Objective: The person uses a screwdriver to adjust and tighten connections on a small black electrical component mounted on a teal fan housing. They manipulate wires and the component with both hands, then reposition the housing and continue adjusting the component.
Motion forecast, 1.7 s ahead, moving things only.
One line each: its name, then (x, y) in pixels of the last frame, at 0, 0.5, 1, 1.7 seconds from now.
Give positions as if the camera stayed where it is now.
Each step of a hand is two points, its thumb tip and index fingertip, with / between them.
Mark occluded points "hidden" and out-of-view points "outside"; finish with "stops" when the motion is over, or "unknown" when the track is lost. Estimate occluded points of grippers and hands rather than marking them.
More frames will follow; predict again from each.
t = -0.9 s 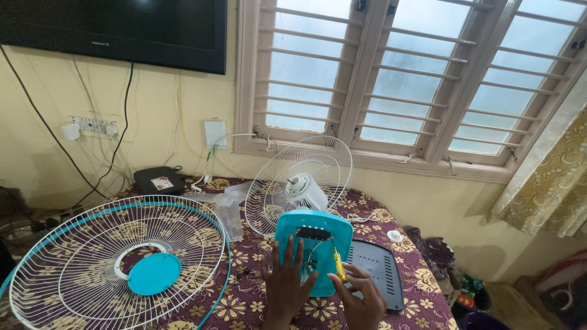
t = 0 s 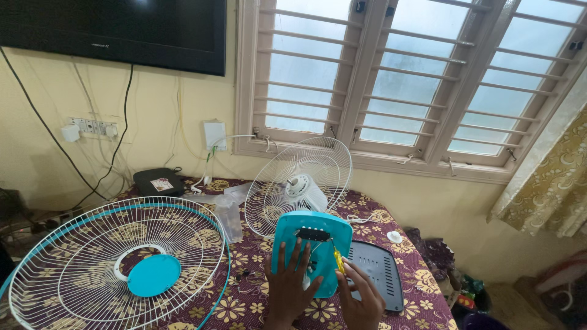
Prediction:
right hand: (338, 275)/(344, 265) (332, 278)/(347, 275) (345, 275)/(343, 262) (332, 276)/(345, 281)

